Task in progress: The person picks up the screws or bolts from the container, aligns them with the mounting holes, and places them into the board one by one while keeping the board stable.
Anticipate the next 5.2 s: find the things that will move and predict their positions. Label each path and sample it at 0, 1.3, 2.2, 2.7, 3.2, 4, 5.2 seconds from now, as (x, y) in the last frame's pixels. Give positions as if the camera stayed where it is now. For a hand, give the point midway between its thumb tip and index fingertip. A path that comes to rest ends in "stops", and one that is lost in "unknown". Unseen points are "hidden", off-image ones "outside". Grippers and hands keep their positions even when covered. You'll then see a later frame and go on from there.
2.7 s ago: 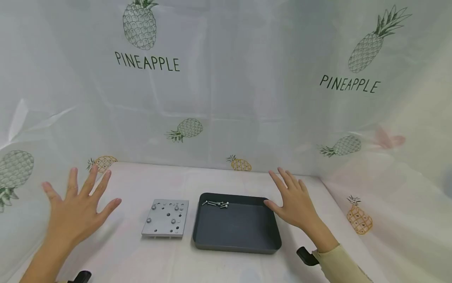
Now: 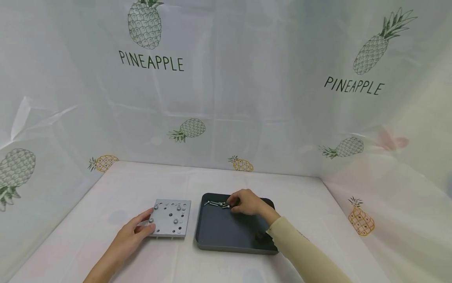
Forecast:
silver screw: (225, 208) (225, 208) (226, 207) (224, 207) (220, 204) (200, 198) (169, 198)
right hand: (231, 210) (229, 213) (230, 211) (226, 209) (220, 205) (199, 200) (167, 199)

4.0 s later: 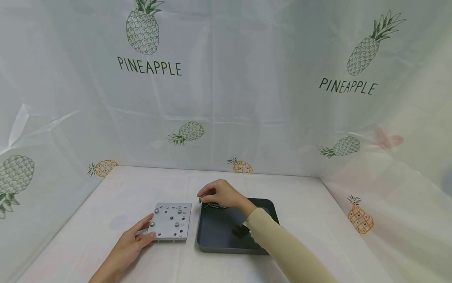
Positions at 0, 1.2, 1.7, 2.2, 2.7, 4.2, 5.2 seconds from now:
silver screw: (200, 200) (169, 201) (162, 204) stops
right hand: (199, 202) (168, 202) (160, 205) (159, 206) (158, 208) (220, 200) (231, 212)

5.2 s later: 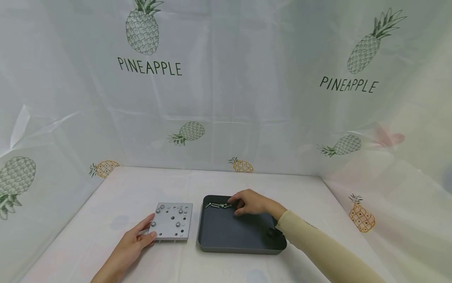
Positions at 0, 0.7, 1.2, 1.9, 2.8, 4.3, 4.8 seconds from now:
silver screw: (227, 206) (228, 208) (228, 208) (228, 210) (223, 207) (193, 200) (181, 201)
right hand: (232, 211) (232, 213) (230, 212) (231, 211) (224, 207) (192, 200) (179, 202)

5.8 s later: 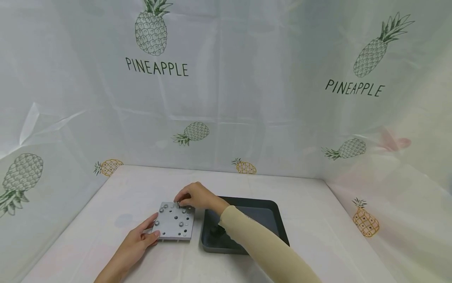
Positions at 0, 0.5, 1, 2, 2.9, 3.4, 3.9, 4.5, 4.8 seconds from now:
right hand: (176, 206) (175, 207) (176, 209) (207, 201) (228, 209) (226, 211) (225, 211) (230, 210) (230, 211)

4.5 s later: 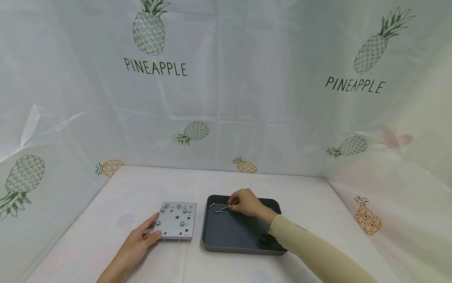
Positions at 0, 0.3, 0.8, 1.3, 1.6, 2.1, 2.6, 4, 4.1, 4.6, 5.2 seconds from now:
silver screw: (225, 208) (225, 208) (227, 207) (223, 205) (218, 202) (207, 199) (196, 199) (189, 204) stops
right hand: (230, 209) (231, 209) (229, 208) (224, 205) (219, 202) (207, 199) (196, 200) (188, 206) (188, 207) (189, 208) (207, 202)

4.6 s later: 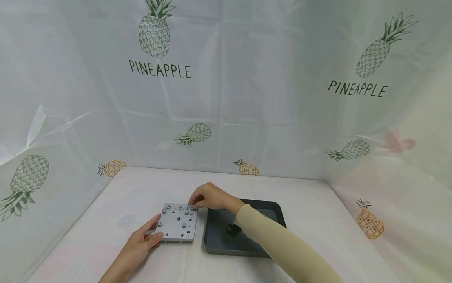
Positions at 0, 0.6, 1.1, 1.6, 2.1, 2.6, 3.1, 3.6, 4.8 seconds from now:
silver screw: (229, 208) (229, 208) (229, 208) (229, 208) (230, 210) (230, 211) (230, 211) (227, 210) (203, 211)
right hand: (191, 209) (209, 204) (228, 209) (233, 214) (233, 215) (233, 214) (233, 213) (228, 212) (203, 213)

